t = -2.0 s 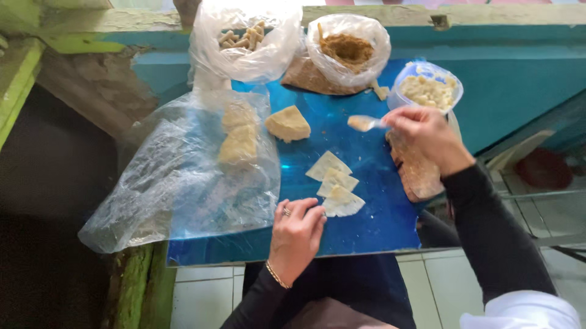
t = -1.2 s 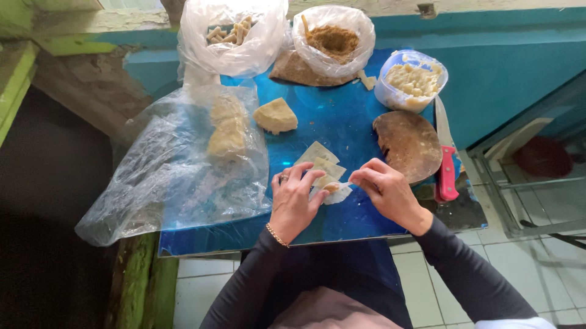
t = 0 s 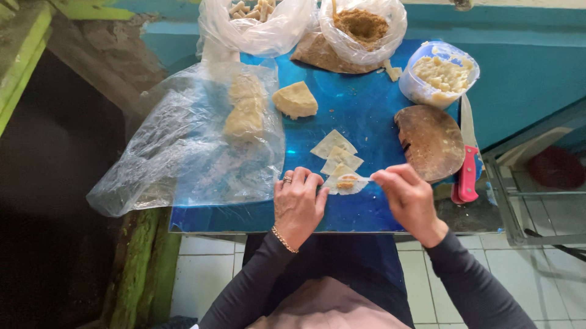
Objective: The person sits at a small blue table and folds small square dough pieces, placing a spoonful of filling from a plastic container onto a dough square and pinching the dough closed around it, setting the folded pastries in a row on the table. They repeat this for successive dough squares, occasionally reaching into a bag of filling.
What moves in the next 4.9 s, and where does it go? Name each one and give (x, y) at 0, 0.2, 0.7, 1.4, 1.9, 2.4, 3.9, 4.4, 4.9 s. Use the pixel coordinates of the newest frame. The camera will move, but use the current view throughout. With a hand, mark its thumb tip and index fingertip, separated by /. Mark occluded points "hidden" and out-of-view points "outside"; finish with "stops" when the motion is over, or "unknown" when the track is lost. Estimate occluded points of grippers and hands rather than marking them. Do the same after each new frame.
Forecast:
small clear plastic spoon: (356, 180) (371, 122) (367, 43) stops
left hand: (327, 190)/(321, 185) (329, 190)/(322, 187) (334, 187)/(329, 183) (337, 194)/(341, 172) (338, 185)/(342, 176) (337, 176)/(337, 169) (339, 177)/(339, 175) (340, 179)/(338, 177) (339, 172)/(337, 171)
right hand: (383, 178)/(375, 172) (399, 124)/(395, 122) (372, 83)/(373, 79) (354, 187)/(357, 180) (349, 193)/(349, 180) (347, 186)/(347, 181) (347, 178)/(350, 173) stops

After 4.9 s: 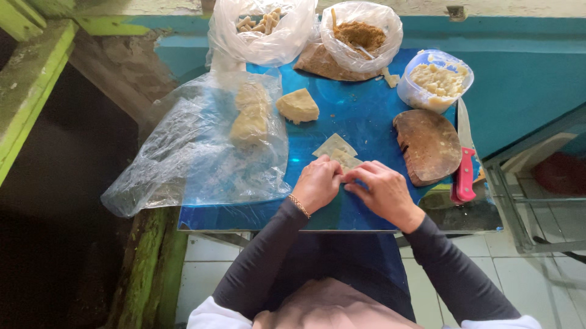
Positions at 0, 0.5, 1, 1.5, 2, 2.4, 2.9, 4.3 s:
dough wrapper with brown filling: (342, 179) (347, 172) (343, 172) (343, 167) (337, 169) (339, 173) (339, 175) (344, 202)
left hand: (341, 175)/(339, 175) (340, 175)/(340, 174) (337, 170)/(336, 169) (337, 169)/(334, 166) (332, 174)/(333, 167) (331, 173)/(333, 168) (330, 175)/(336, 171) (345, 208)/(341, 202)
right hand: (349, 183)/(351, 178) (349, 176)/(351, 171) (351, 177)/(347, 168) (362, 175)/(345, 161) (351, 174)/(345, 167) (348, 172)/(350, 170) (349, 177)/(345, 171) (355, 206)/(352, 199)

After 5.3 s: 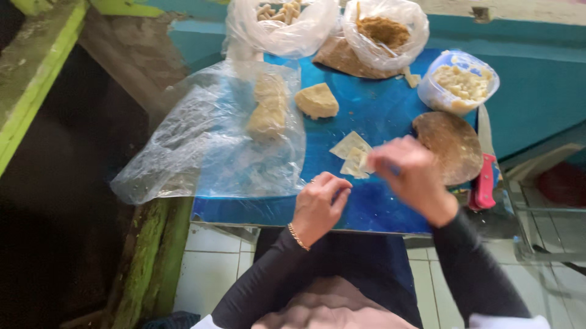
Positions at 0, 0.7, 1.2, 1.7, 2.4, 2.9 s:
dough wrapper with brown filling: (370, 164) (318, 115) (338, 129) hidden hidden hidden
left hand: (347, 192)/(348, 188) (306, 123)/(305, 113) (329, 139)/(328, 131) (305, 153)/(307, 144) (344, 153)/(349, 146) (338, 175)/(345, 166)
right hand: (374, 162)/(373, 157) (325, 110)/(317, 113) (346, 121)/(341, 117) unknown

